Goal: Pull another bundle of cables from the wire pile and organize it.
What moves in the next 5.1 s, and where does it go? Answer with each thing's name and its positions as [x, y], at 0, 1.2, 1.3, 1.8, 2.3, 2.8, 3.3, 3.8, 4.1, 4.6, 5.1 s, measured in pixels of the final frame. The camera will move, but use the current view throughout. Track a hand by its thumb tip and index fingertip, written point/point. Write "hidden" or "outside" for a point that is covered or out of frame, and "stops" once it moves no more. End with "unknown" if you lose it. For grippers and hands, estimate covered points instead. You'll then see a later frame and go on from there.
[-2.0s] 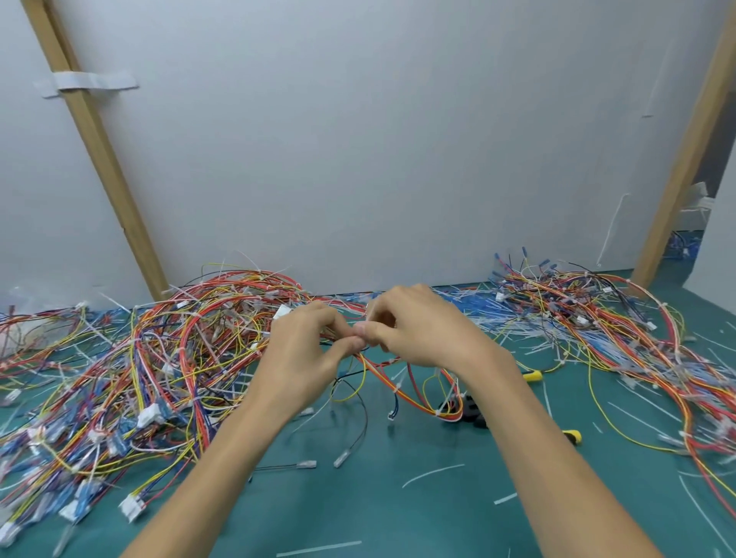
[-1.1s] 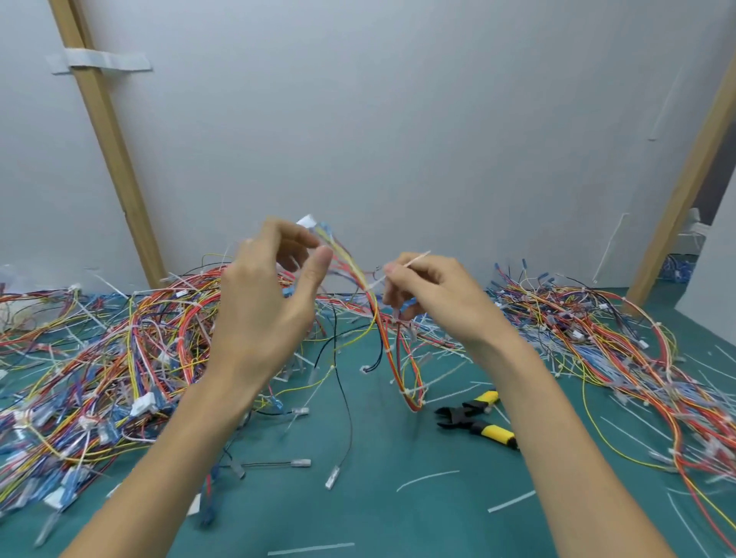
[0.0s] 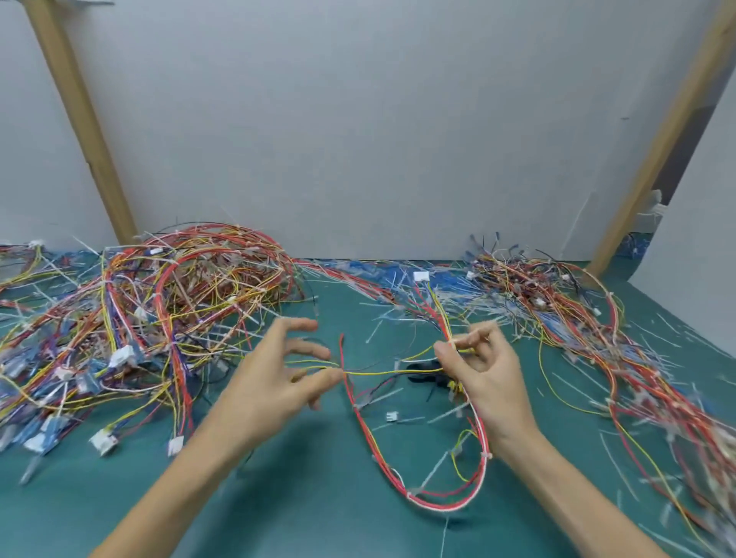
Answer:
multicolored wire harness with zip ties: [480, 437] [474, 457] [473, 459] [473, 465] [475, 467] [473, 467] [477, 462] [413, 511] [414, 510] [425, 499] [471, 457]
left hand: [339, 370]/[325, 334] [327, 365]/[318, 363] [329, 365]/[321, 367] [337, 369]/[334, 371] [339, 384]/[336, 389] [361, 387]/[339, 395] [348, 396]/[358, 407] [346, 424]/[344, 436] [329, 418]/[331, 431] [314, 389]/[322, 399] [347, 390]/[344, 402]
right hand: [435, 348]/[468, 349] [453, 354]/[480, 357] [451, 355]/[478, 358] [451, 357]/[479, 363] [452, 359]/[478, 365] [448, 359]/[475, 363] [449, 357]/[484, 351] [359, 428]/[372, 429] [355, 429]/[368, 427] [371, 406]/[375, 401] [455, 336]/[453, 358]

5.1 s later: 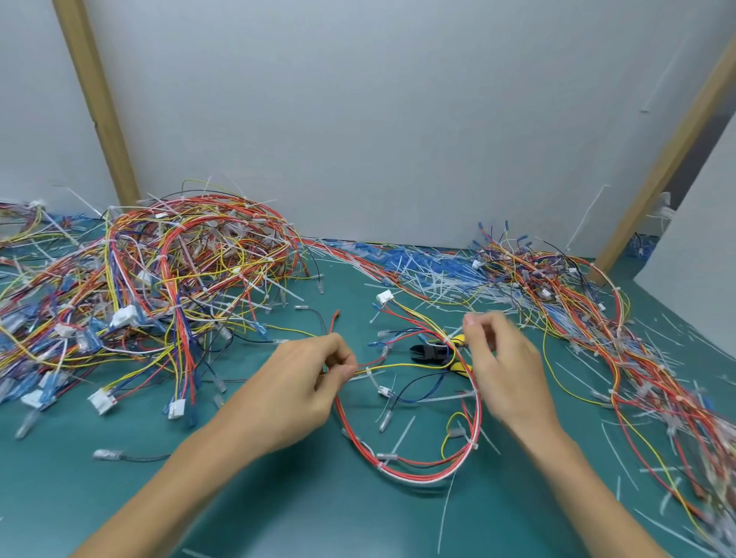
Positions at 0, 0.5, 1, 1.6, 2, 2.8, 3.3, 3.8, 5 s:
multicolored wire harness with zip ties: [475, 435] [477, 423] [476, 432] [443, 463] [458, 434] [451, 439] [400, 425] [376, 368] [395, 410]
left hand: [353, 362]/[349, 374] [355, 344]/[347, 360] [340, 346]/[334, 358] [326, 353]/[318, 363] [301, 355]/[290, 368] [370, 351]/[376, 329] [402, 358]/[396, 345] [390, 251]/[397, 256] [382, 276]/[392, 267]
right hand: [465, 315]/[460, 338] [459, 321]/[453, 339] [460, 328]/[460, 341] [321, 355]/[332, 352] [350, 336]/[357, 319] [413, 342]/[402, 334] [396, 364]/[391, 348] [470, 333]/[440, 335] [428, 408]/[416, 457]

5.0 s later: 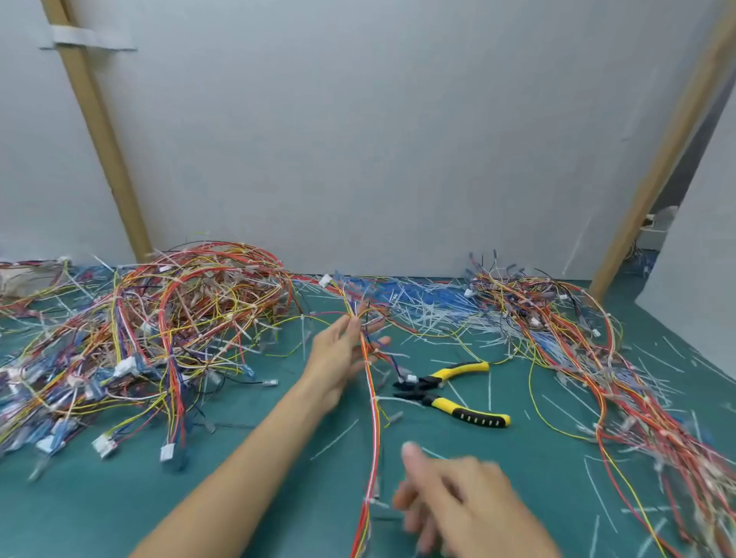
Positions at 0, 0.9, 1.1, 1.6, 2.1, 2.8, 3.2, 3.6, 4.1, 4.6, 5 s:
multicolored wire harness with zip ties: [375, 449] [352, 471] [346, 467] [350, 464] [347, 461] [373, 461] [352, 459] [351, 455] [348, 467] [348, 474] [365, 454]
left hand: [361, 317]/[372, 307] [365, 375]/[364, 329] [365, 369]/[355, 327] [372, 368]/[354, 323] [373, 358]/[357, 325] [376, 379]/[369, 380] [352, 377]/[363, 374] [359, 369]/[360, 376] [361, 368]/[359, 386] [360, 365]/[357, 385] [351, 359]/[369, 368]
right hand: [387, 453]/[380, 501] [365, 376]/[377, 395] [359, 382]/[372, 398] [364, 380]/[378, 400] [366, 379]/[373, 403] [381, 360]/[375, 380] [382, 355]/[369, 369] [381, 375]/[364, 381] [367, 379]/[375, 400] [370, 379]/[376, 400] [389, 360]/[383, 374]

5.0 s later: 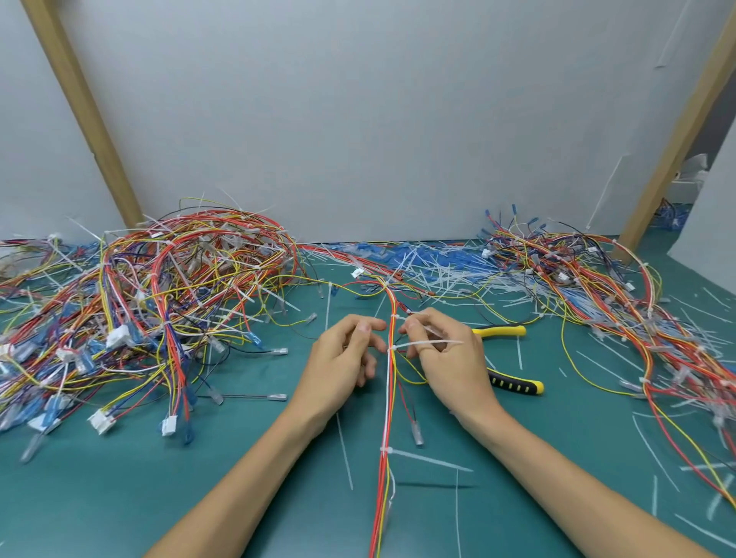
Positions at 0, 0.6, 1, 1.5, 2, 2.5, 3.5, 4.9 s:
multicolored wire harness with zip ties: [388, 420] [372, 413] [357, 409] [355, 414] [351, 417] [349, 429] [404, 398] [381, 338]
left hand: [366, 320]/[387, 328] [393, 346]/[396, 348] [377, 341]/[380, 336] [376, 341]/[389, 338] [373, 336]/[380, 340] [380, 341]/[395, 338] [415, 387]/[398, 335] [381, 339]/[379, 344]
right hand: [408, 318]/[403, 334] [419, 311]/[408, 320] [404, 328]/[408, 320] [395, 334]/[402, 348] [396, 345]/[404, 353] [389, 348]/[396, 377] [426, 315]/[417, 338] [387, 344]/[403, 373]

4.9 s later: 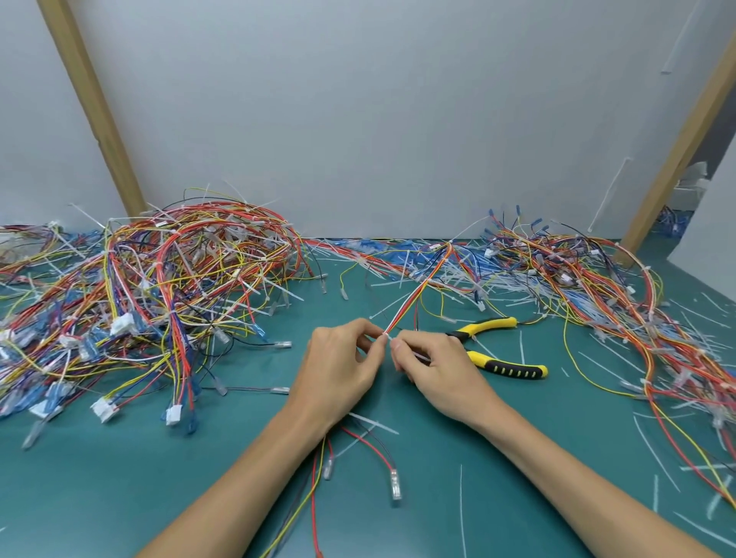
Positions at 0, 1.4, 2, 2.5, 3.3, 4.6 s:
multicolored wire harness with zip ties: [386, 334] [389, 320] [401, 331] [418, 333] [440, 335] [483, 332]
left hand: [386, 334]/[384, 339] [368, 345]/[377, 330] [366, 348]/[387, 332] [363, 352]/[395, 329] [380, 351]/[403, 345] [372, 364]/[392, 366]
right hand: [392, 340]/[408, 369] [379, 349]/[389, 381] [380, 357]/[399, 386] [379, 359]/[398, 381] [384, 358]/[417, 380] [459, 200]/[462, 213]

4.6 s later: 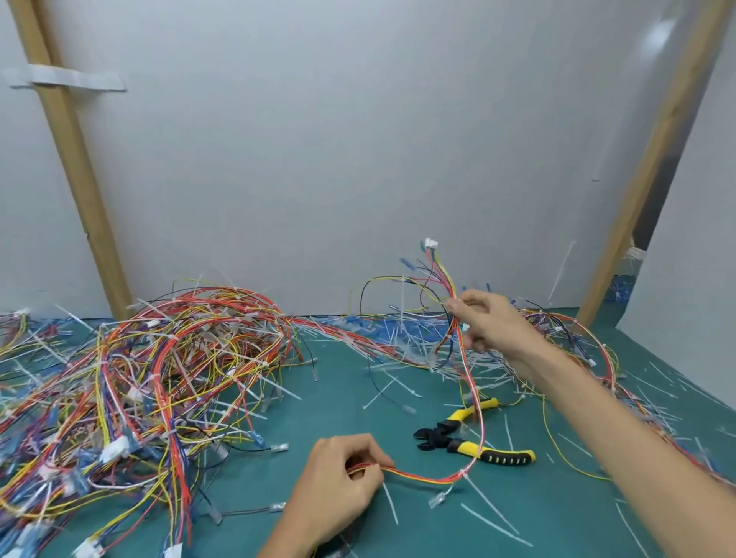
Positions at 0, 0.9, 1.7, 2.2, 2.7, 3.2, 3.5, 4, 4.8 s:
multicolored wire harness with zip ties: [478, 431] [442, 542] [433, 532] [431, 530] [429, 536] [441, 525] [448, 532] [446, 557] [449, 534]
left hand: [375, 470]/[395, 471] [358, 425]/[345, 410] [418, 440]/[423, 448] [393, 429]/[391, 454] [410, 448]/[403, 431] [424, 444]/[413, 463] [408, 486]/[436, 445] [440, 451]/[437, 418] [439, 460]/[444, 458]
right hand: [446, 300]/[447, 309] [455, 455]/[461, 461] [467, 445]/[464, 448] [470, 440]/[463, 442] [476, 440]/[473, 449] [468, 450]/[474, 433] [467, 450]/[467, 434] [464, 465]/[454, 440] [486, 448]/[482, 433]

